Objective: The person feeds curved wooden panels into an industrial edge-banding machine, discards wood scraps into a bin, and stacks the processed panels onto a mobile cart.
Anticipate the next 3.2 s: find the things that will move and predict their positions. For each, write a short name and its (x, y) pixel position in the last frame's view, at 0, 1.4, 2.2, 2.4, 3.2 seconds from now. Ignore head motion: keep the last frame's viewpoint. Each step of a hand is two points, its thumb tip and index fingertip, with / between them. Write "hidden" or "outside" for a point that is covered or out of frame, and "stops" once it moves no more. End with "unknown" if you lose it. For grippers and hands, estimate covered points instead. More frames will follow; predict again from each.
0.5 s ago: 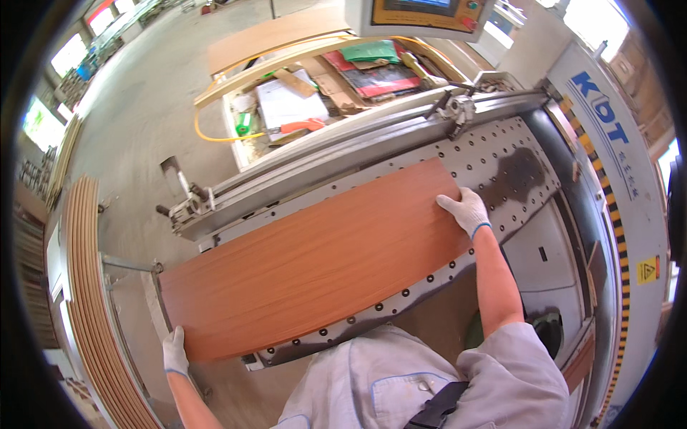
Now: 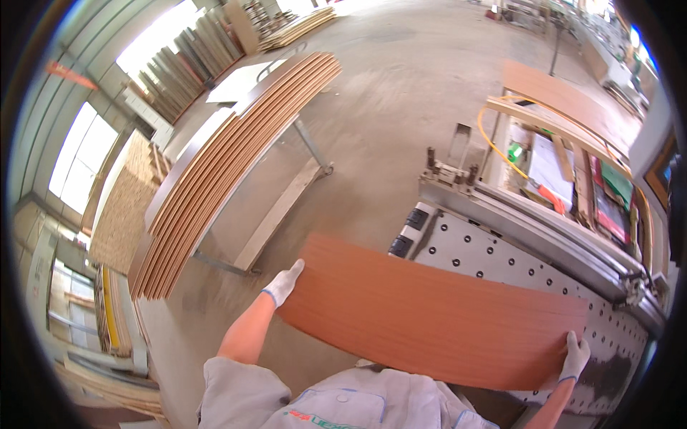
reddish-brown wooden panel: (440, 320) (186, 235) (166, 157) (155, 158) (169, 151)
left hand: (302, 262)/(303, 274) (152, 284)/(164, 287) (148, 230)/(154, 241) (147, 228)/(144, 233) (216, 283)/(227, 271)
right hand: (572, 335)/(572, 339) (300, 155)/(310, 165) (229, 106)/(244, 101) (213, 133)/(220, 124) (264, 335)/(276, 336)

